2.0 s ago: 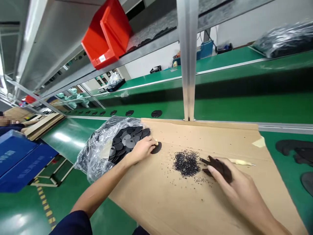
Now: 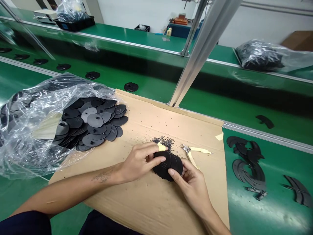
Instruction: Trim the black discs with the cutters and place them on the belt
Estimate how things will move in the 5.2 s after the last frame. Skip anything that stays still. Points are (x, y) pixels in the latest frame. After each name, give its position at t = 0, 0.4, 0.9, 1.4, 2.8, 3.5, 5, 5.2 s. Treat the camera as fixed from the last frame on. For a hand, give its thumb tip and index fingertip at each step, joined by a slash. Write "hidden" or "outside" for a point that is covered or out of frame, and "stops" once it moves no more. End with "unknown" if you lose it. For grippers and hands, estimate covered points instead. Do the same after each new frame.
yellow-handled cutters: (192, 152) (192, 152) (192, 152) (192, 152) (192, 152) (192, 152) (176, 171) (177, 171)
black oval disc: (162, 163) (163, 163) (164, 164) (167, 170) (165, 174) (168, 177) (158, 156) (159, 157)
curved black plastic piece: (176, 166) (176, 167) (176, 166) (178, 172) (172, 177) (174, 178) (159, 160) (160, 161)
left hand: (165, 156)/(167, 150) (165, 157)/(166, 154) (165, 156)/(166, 158) (172, 174)/(171, 162) (170, 178)/(175, 168) (167, 170)/(176, 174) (158, 163)/(165, 155) (158, 164)/(165, 156)
right hand: (168, 167)/(168, 164) (169, 167)/(170, 166) (169, 168)/(170, 167) (173, 170)/(171, 169) (173, 174)/(167, 171) (170, 177)/(167, 175) (173, 171)/(172, 157) (174, 171)/(172, 157)

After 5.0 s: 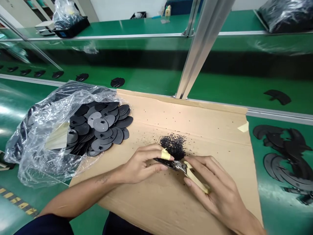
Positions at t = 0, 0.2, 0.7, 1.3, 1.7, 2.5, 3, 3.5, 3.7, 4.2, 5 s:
yellow-handled cutters: (191, 174) (192, 174) (195, 176) (195, 184) (190, 201) (194, 178) (195, 177) (192, 178) (192, 178) (197, 176) (216, 156)
black oval disc: (167, 163) (167, 165) (166, 167) (159, 153) (166, 165) (169, 175) (170, 175) (170, 179) (170, 179) (164, 169) (154, 127)
curved black plastic piece: (170, 164) (170, 166) (169, 168) (163, 154) (169, 166) (172, 177) (173, 177) (173, 181) (173, 181) (167, 171) (158, 127)
left hand: (168, 168)/(176, 158) (169, 169)/(176, 159) (169, 171)/(177, 162) (163, 153)/(165, 144) (168, 167)/(175, 159) (168, 170)/(181, 162) (167, 170)/(179, 162) (165, 169)/(177, 166) (166, 171)/(176, 167) (165, 169)/(175, 161) (147, 113)/(161, 121)
right hand: (188, 175)/(184, 160) (189, 176)/(185, 160) (192, 174)/(190, 164) (188, 179)/(182, 167) (184, 197)/(178, 182) (192, 177)/(189, 165) (193, 177)/(189, 162) (191, 176)/(186, 162) (192, 175)/(185, 164) (195, 173)/(193, 166) (210, 153)/(207, 146)

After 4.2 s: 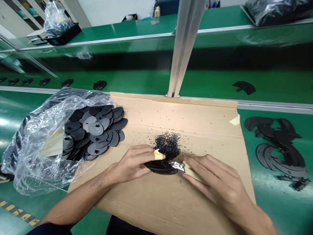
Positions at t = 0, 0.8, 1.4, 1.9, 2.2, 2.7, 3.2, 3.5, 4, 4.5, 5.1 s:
yellow-handled cutters: (189, 170) (207, 149) (203, 149) (200, 151) (199, 152) (203, 146) stops
black oval disc: (161, 167) (150, 126) (143, 88) (139, 89) (132, 87) stops
black oval disc: hidden hidden hidden hidden hidden hidden hidden (120, 114) (170, 157) (172, 163) (175, 171)
curved black plastic piece: (164, 169) (154, 126) (145, 88) (141, 90) (133, 88) stops
curved black plastic piece: (244, 87) (244, 87) (244, 87) (244, 87) (244, 87) (231, 95) (193, 154) (198, 150) (194, 159) (187, 168) (186, 171)
left hand: (159, 166)/(168, 157) (138, 112)/(154, 119) (146, 85)/(145, 82) (152, 83)/(149, 80) (219, 109)/(215, 110) (238, 93)/(233, 99) (135, 125)/(135, 126) (116, 113)/(116, 116) (160, 153)/(162, 145) (171, 163)/(175, 150) (172, 168)/(180, 157)
right hand: (188, 168)/(185, 161) (203, 148)/(201, 141) (202, 147)/(202, 143) (196, 152)/(201, 148) (191, 153)/(200, 148) (216, 149)/(221, 133) (193, 159)/(187, 142) (194, 154)/(188, 139) (191, 166)/(181, 146) (175, 173)/(174, 164) (176, 168)/(176, 166)

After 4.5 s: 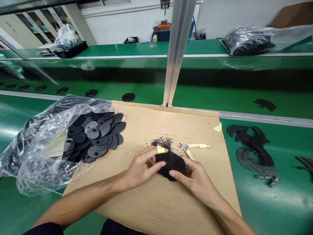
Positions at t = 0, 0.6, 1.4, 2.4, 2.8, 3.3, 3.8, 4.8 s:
yellow-handled cutters: (191, 149) (191, 149) (191, 149) (191, 149) (191, 149) hidden hidden (183, 167)
black oval disc: (165, 161) (168, 168) (165, 171) (159, 181) (156, 185) (153, 164) (150, 149) (155, 159)
curved black plastic piece: (178, 166) (176, 168) (170, 173) (164, 179) (160, 184) (156, 164) (152, 149) (157, 159)
left hand: (165, 161)/(168, 150) (165, 165)/(172, 155) (166, 173)/(172, 161) (164, 175)/(167, 175) (166, 175)/(167, 176) unknown
right hand: (168, 169)/(167, 164) (168, 165)/(168, 164) (174, 172)/(165, 168) (166, 176)/(161, 172) (169, 176)/(165, 176) unknown

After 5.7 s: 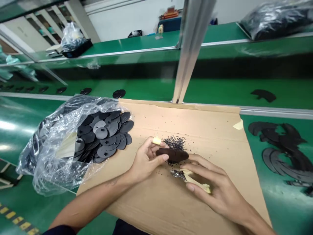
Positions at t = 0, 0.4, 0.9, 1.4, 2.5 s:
yellow-handled cutters: (190, 178) (205, 181) (197, 172) (196, 172) (209, 149)
black oval disc: (172, 155) (182, 164) (183, 171) (183, 174) (164, 94)
curved black plastic piece: (175, 156) (187, 166) (187, 173) (187, 176) (171, 90)
left hand: (168, 154)/(163, 145) (168, 160)/(179, 156) (170, 164)/(181, 160) (171, 168)/(183, 162) (156, 99)/(160, 98)
right hand: (188, 175)/(180, 165) (198, 180)/(191, 166) (194, 171)/(191, 159) (194, 172)/(188, 160) (209, 151)/(205, 142)

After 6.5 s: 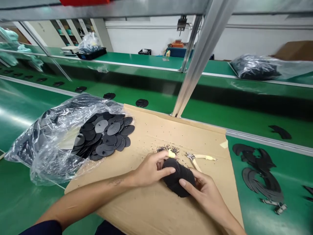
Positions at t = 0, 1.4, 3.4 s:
left hand: (175, 169)/(177, 159) (168, 165)/(172, 157) unknown

